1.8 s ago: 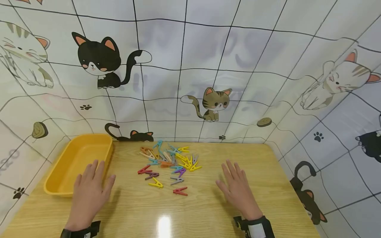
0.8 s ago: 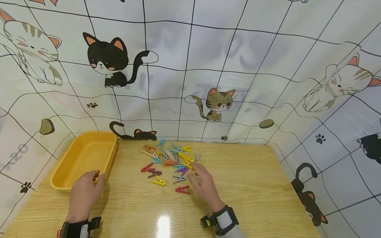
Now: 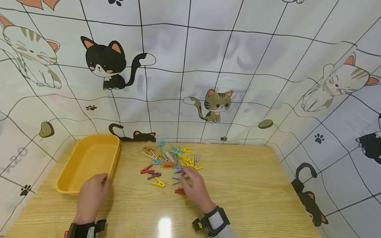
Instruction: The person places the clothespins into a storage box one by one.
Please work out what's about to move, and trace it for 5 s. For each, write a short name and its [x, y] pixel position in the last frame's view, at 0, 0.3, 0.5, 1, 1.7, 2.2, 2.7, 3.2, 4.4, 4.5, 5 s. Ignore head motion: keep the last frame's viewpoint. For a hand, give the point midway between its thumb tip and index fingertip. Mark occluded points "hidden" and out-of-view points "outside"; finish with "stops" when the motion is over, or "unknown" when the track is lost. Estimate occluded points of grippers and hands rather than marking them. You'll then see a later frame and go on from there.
yellow plastic storage box: [90, 163] [98, 165] [104, 165] [115, 165] stops
left hand: [110, 179] [120, 180] [126, 181] [136, 183] [117, 173] [89, 177] [88, 182] stops
right hand: [181, 173] [178, 174] [174, 175] [166, 180] [172, 178] [185, 175] [191, 177] [190, 183] [190, 190] stops

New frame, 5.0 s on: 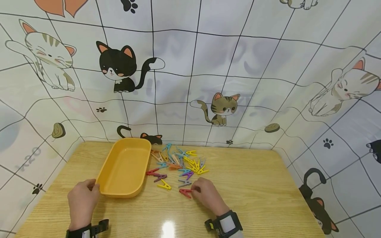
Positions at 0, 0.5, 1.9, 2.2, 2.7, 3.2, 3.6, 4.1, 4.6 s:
red clothespin: [186, 192] [175, 186] [135, 179] [128, 187] stops
right hand: [193, 192] [183, 186] [144, 178] [145, 178] [160, 176] [168, 179] [177, 178] [183, 180] [184, 180]

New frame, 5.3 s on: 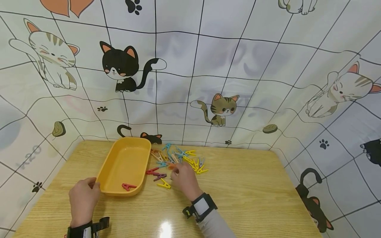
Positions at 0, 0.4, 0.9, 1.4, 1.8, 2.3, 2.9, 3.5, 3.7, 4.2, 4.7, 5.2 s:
yellow clothespin: [164, 184] [164, 184] [164, 184] [164, 184] [164, 184] [164, 184] [164, 184] [160, 185] [160, 185] [150, 178] [139, 175] [136, 179]
right hand: [175, 173] [162, 169] [142, 170] [140, 175] [153, 172] [162, 173] [164, 179] [166, 182] [165, 181] [154, 173] [141, 169] [139, 169]

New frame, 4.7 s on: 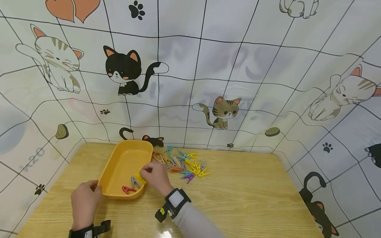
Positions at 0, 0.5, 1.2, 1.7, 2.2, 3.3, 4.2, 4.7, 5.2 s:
yellow clothespin: [141, 177] [137, 182] [139, 185] stops
dark purple clothespin: [159, 180] [159, 180] [159, 180] hidden hidden [156, 177] [143, 176] stops
right hand: [143, 172] [141, 172] [156, 172] [159, 180] [158, 181] [156, 176] [141, 168] [143, 169] [160, 166]

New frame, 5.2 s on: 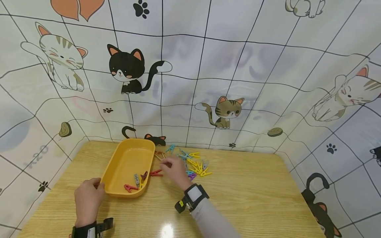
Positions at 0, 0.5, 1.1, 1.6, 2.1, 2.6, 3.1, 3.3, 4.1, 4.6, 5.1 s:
bright violet clothespin: [193, 177] hidden hidden [192, 177] [189, 176] [181, 170] [163, 164] [156, 166] [139, 182] stops
right hand: [162, 165] [180, 169] [193, 179] [196, 183] [196, 182] [189, 177] [171, 173] [166, 173] [153, 175] [166, 172] [178, 171]

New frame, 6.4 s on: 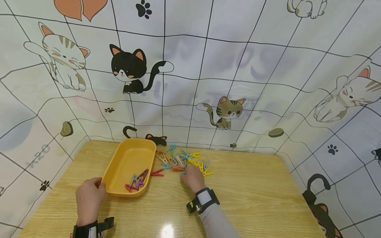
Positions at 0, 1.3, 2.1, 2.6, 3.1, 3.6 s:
light blue clothespin: [184, 173] [185, 171] [162, 167] [147, 170] [143, 177] [143, 177]
right hand: [187, 178] [188, 178] [170, 173] [154, 175] [160, 174] [172, 169]

